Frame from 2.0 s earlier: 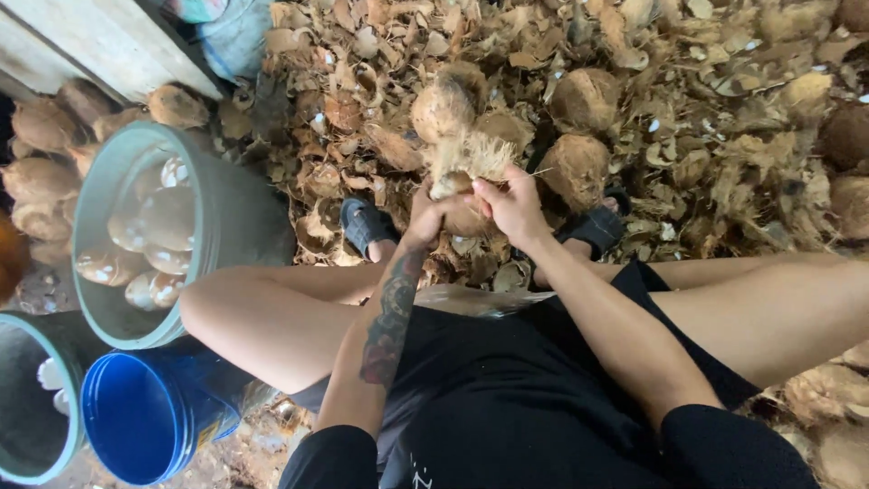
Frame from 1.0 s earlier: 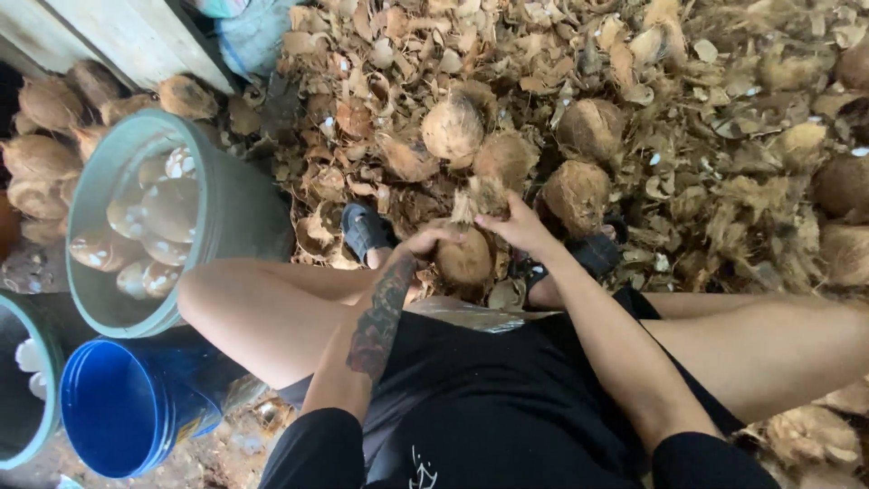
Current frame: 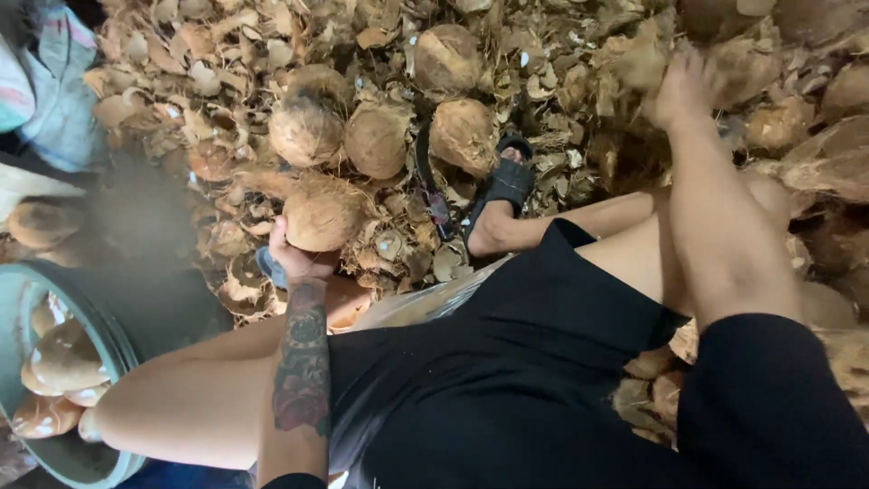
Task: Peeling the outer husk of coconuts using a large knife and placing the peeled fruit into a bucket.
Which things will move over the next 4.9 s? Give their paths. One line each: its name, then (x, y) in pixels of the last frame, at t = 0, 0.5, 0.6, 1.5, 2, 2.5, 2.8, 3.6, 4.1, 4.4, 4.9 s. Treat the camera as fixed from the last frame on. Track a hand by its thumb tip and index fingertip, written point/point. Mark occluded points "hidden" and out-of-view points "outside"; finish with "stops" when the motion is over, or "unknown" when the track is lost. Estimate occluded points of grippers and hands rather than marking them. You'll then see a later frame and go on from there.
brown coconut: (323, 213) (313, 219) (303, 222) (325, 230) (322, 237) (321, 232) (316, 233) (321, 228) (310, 233) (330, 222) (316, 228)
large curved knife: (429, 183) (429, 183) (418, 179) (466, 247) (456, 314) (322, 317) (373, 260) (357, 277) (370, 257) (350, 293) (420, 239)
left hand: (281, 217)/(307, 190) (262, 215)/(289, 197) (248, 226)/(280, 206) (279, 233)/(306, 218) (279, 236)/(305, 221) (275, 226)/(301, 212) (267, 231)/(298, 214) (276, 230)/(300, 210) (263, 231)/(292, 215) (284, 229)/(306, 209) (263, 231)/(285, 213)
right hand: (656, 98)/(682, 50) (439, 209)/(448, 203) (427, 224)/(437, 220) (402, 294)/(398, 296) (379, 322)/(382, 326) (367, 425)/(386, 420) (405, 311)/(418, 301) (402, 328)/(410, 327) (407, 298)/(427, 294) (386, 361)/(424, 370) (439, 272)/(445, 277)

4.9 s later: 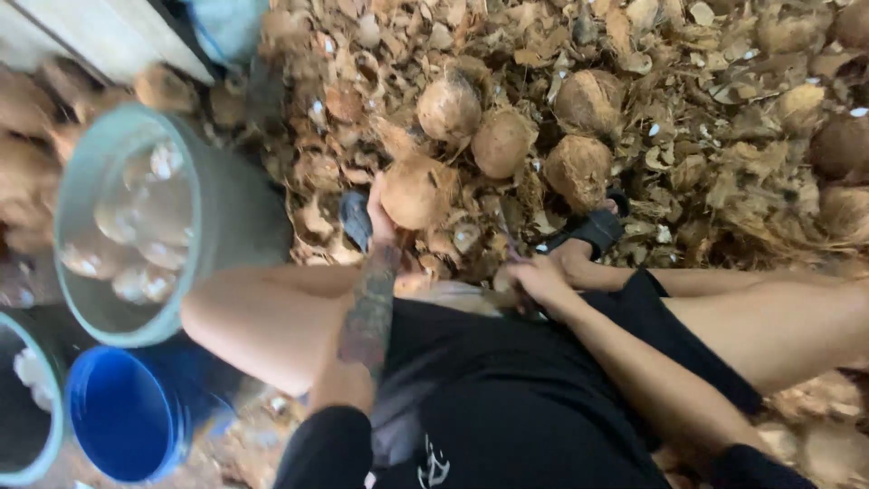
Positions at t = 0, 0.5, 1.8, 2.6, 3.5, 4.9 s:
brown coconut: (417, 193) (424, 203) (432, 207) (420, 201) (72, 218) (89, 436)
large curved knife: (511, 244) (470, 239) (551, 336) (513, 253) (300, 257) (174, 359)
left hand: (376, 172)/(397, 168) (396, 178)/(418, 183) (406, 176)/(431, 186) (378, 178)/(413, 176) outside/(18, 207) (100, 412)/(72, 448)
right hand: (513, 282)/(516, 288) (493, 287)/(503, 286) (511, 313)/(505, 326) (509, 283)/(512, 289) (359, 329)/(348, 333) (210, 341)/(222, 321)

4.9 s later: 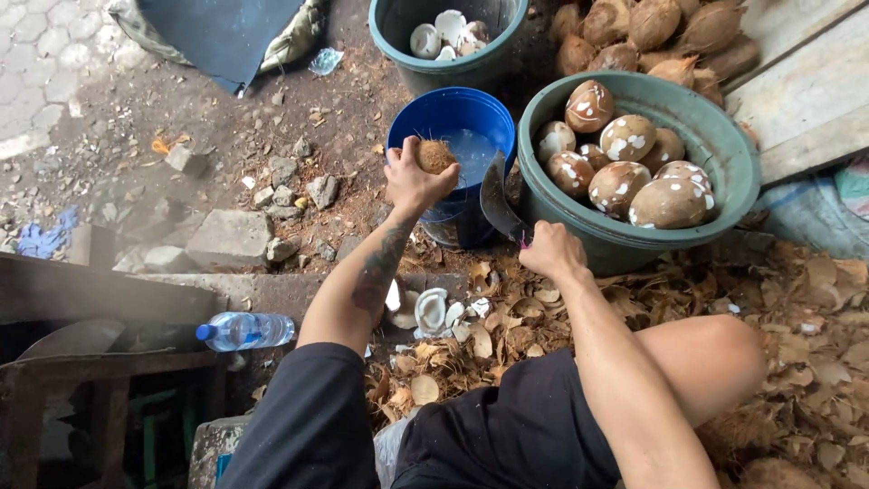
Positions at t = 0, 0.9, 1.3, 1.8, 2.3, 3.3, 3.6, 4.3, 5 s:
right hand: (522, 251)/(539, 250) (514, 244)/(513, 245) (515, 244)/(519, 237) (515, 244)/(521, 235) (514, 244)/(521, 235) (508, 242)/(517, 238) (507, 242)/(515, 238) stops

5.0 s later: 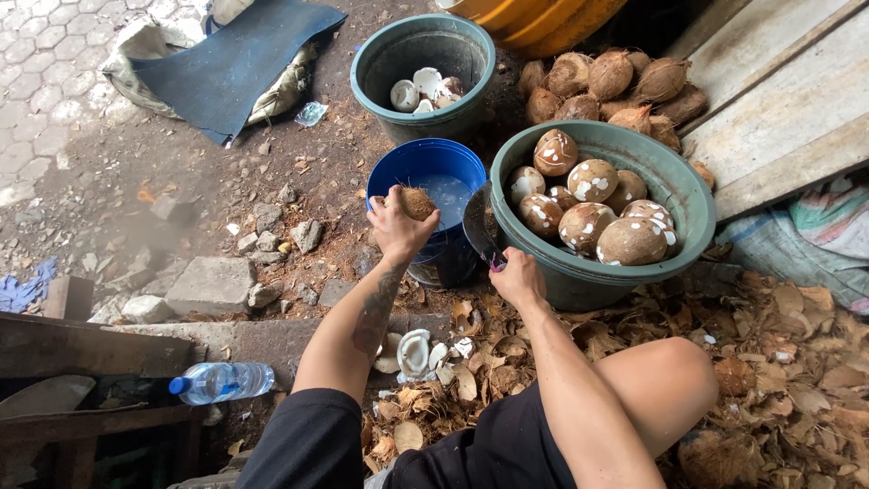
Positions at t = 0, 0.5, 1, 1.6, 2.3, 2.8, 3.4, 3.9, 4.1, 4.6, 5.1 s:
brown coconut: (414, 205) (413, 207) (413, 205) (412, 206) (413, 206) (410, 189) (405, 163) (635, 156) (866, 354) outside outside
large curved knife: (479, 228) (479, 228) (479, 225) (483, 222) (488, 229) (505, 228) (508, 234) (752, 327) outside outside outside
left hand: (438, 214)/(401, 190) (436, 216)/(399, 192) (434, 215)/(398, 190) (433, 214)/(396, 190) (435, 216)/(398, 190) (432, 198)/(400, 171) (424, 189)/(408, 137) (590, 109)/(651, 109) (823, 277)/outside outside outside
right hand: (491, 271)/(497, 269) (493, 271)/(497, 268) (492, 270)/(496, 267) (493, 264)/(496, 263) (491, 263)/(498, 275) (503, 263)/(511, 274) (509, 265)/(511, 278) (676, 367)/(708, 341) outside outside outside

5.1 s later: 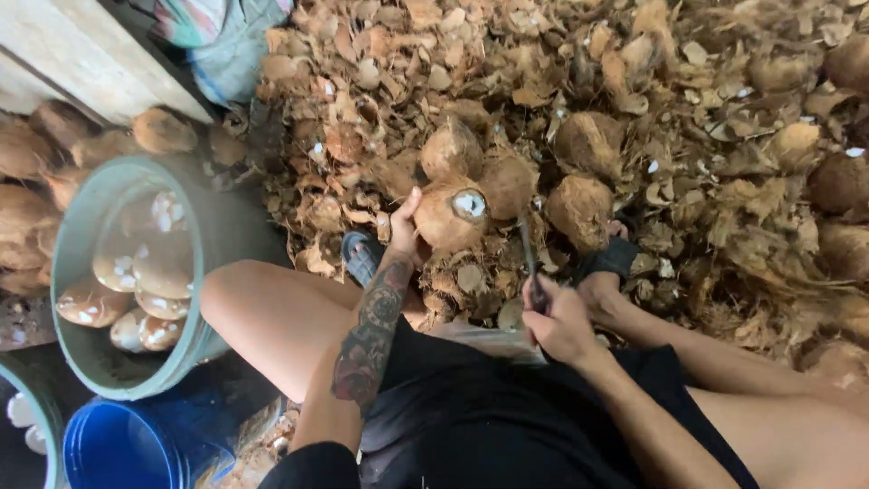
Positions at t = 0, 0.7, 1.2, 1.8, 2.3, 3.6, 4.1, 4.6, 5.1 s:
brown coconut: (451, 215) (442, 222) (440, 219) (439, 227) (444, 223) (437, 225) stops
large curved knife: (530, 258) (622, 280) (519, 254) (579, 225) (521, 254) (579, 235) (535, 233) (509, 255) (506, 272)
left hand: (415, 186)/(443, 188) (412, 197)/(440, 200) (410, 192)/(438, 194) (408, 197)/(440, 200) (406, 196)/(434, 194) (409, 198)/(431, 202) (395, 199)/(420, 200) stops
right hand: (526, 317)/(528, 317) (533, 338)/(543, 342) (509, 336)/(511, 341) (525, 308)/(539, 314) (519, 307)/(524, 312) (511, 307)/(526, 302) (517, 318)/(520, 322) (512, 308)/(523, 317) (513, 321)/(512, 324)

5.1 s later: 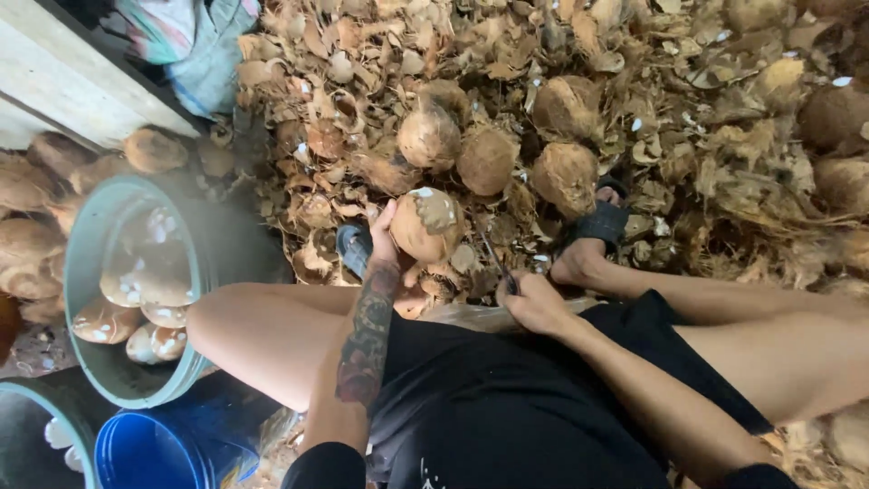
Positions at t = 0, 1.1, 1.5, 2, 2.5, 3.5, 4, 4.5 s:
large curved knife: (496, 258) (478, 246) (484, 250) (493, 252) (480, 261) (481, 260) (666, 221) (508, 239)
left hand: (386, 197)/(412, 194) (394, 194)/(414, 192) (391, 204)/(418, 191) (374, 194)/(409, 186) (397, 194)/(419, 196) (399, 184)/(420, 196) (374, 192)/(407, 190) (378, 191)/(406, 188)
right hand: (507, 306)/(507, 310) (492, 299)/(500, 304) (478, 330)/(495, 349) (504, 310)/(507, 314) (496, 302)/(503, 308) (492, 311)/(504, 319) (529, 328)/(548, 327) (512, 294)/(515, 297)

